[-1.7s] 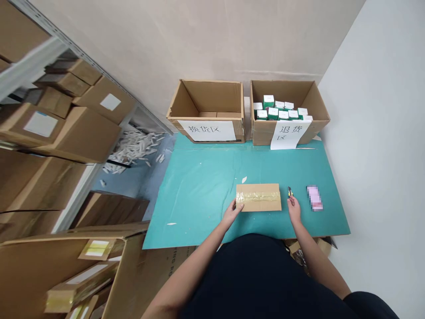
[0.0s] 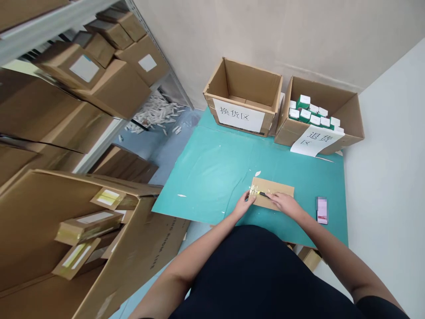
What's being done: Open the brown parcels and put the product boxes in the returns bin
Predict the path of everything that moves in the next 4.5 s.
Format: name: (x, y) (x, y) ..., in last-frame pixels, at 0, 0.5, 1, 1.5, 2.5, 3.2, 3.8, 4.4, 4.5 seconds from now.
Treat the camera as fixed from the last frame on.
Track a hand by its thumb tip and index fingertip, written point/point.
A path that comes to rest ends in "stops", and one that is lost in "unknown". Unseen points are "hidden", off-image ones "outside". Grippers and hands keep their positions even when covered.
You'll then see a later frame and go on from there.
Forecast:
yellow and black utility knife: (267, 196) (266, 193) (266, 192) (267, 193) (284, 198) (304, 206) (316, 210) (303, 212) (303, 212)
right hand: (272, 202)/(264, 195) (276, 198)/(264, 194) (275, 196)/(263, 193) (279, 197)/(267, 193) (296, 202)/(282, 199) (320, 213)/(301, 206) (320, 220)/(314, 207) (301, 216)/(301, 207) (301, 216)/(300, 207)

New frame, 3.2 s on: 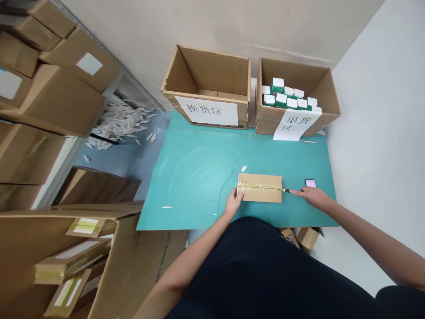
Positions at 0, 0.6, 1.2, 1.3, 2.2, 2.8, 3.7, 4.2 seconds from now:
yellow and black utility knife: (292, 191) (303, 193) (291, 197) (291, 198) (291, 198) (292, 201) (290, 209) (292, 211)
left hand: (242, 190)/(241, 186) (244, 191)/(237, 179) (252, 200)/(258, 185) stops
right hand: (309, 195)/(290, 192) (309, 202)/(303, 191) (291, 202)/(291, 193) (291, 201)/(291, 192) (292, 201)/(291, 192) (291, 206)/(290, 196) (289, 215)/(289, 204) (292, 217)/(291, 207)

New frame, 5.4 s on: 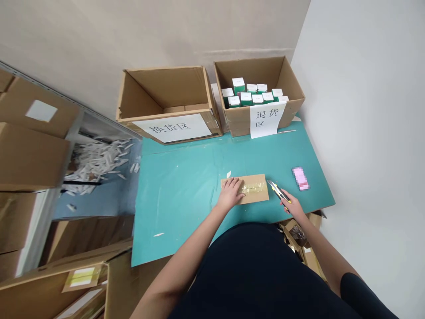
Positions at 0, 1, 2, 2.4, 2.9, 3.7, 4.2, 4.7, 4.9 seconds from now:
yellow and black utility knife: (281, 195) (282, 195) (281, 193) (281, 199) (281, 197) (282, 203) (281, 211) (289, 205) (287, 203)
right hand: (280, 198)/(280, 189) (282, 199)/(282, 190) (283, 199)/(280, 188) (283, 205)/(280, 194) (283, 203)/(280, 193) (285, 210)/(281, 198) (281, 217)/(280, 206) (289, 213)/(290, 203) (287, 206)/(287, 201)

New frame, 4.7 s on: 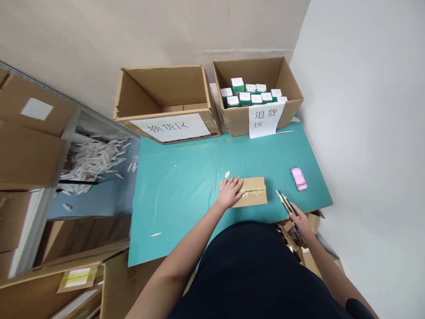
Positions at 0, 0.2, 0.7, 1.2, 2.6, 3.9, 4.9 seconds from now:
yellow and black utility knife: (287, 205) (285, 204) (260, 171) (265, 172) (281, 192) stops
left hand: (243, 191)/(244, 180) (243, 191)/(241, 179) (242, 194)/(233, 182) (232, 185)/(229, 175) (243, 195)/(247, 180) (249, 192)/(252, 182) (249, 192)/(253, 183)
right hand: (287, 213)/(288, 203) (285, 206)/(285, 201) (259, 175)/(259, 173) (263, 179)/(264, 175) (281, 195)/(281, 192) (281, 199)/(280, 194) (281, 198)/(278, 189)

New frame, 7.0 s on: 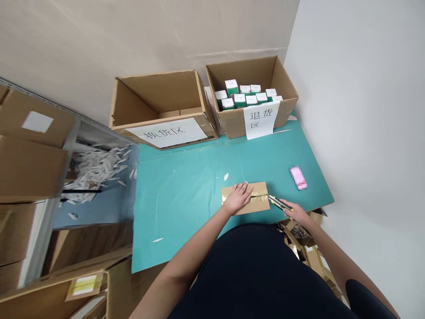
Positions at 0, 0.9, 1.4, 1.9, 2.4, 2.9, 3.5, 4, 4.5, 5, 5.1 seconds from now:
yellow and black utility knife: (281, 205) (282, 217) (282, 207) (282, 209) (290, 201) (279, 180) (276, 181) (278, 187) stops
left hand: (248, 196)/(253, 188) (249, 198)/(253, 189) (249, 197)/(253, 189) (249, 198)/(253, 190) (249, 198)/(253, 189) (244, 202)/(245, 188) (241, 216)/(244, 204) (242, 216)/(245, 207) (242, 214)/(247, 201) (243, 216)/(244, 203) (243, 216)/(244, 205)
right hand: (282, 210)/(279, 199) (286, 223)/(282, 212) (283, 212)/(282, 202) (285, 215)/(281, 204) (291, 207)/(291, 200) (277, 184)/(279, 181) (273, 182)/(275, 176) (254, 199)/(246, 189) (253, 194)/(246, 187) (251, 187)/(249, 187) (250, 186)/(248, 185)

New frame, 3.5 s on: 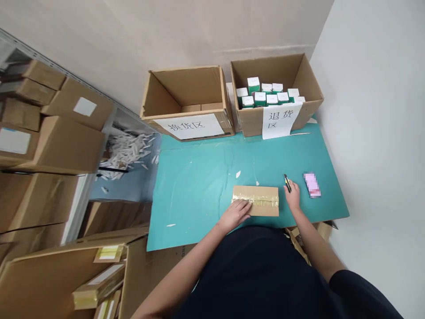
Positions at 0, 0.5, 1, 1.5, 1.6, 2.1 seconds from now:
left hand: (249, 216)/(254, 204) (250, 215)/(254, 206) (251, 213)/(257, 201) (251, 216)/(254, 203) (251, 216)/(254, 205) (251, 214)/(254, 213)
right hand: (285, 186)/(287, 179) (264, 200)/(257, 189) (264, 195)/(258, 187) (262, 188)/(260, 187) (261, 187)/(260, 185) (261, 182)/(260, 178)

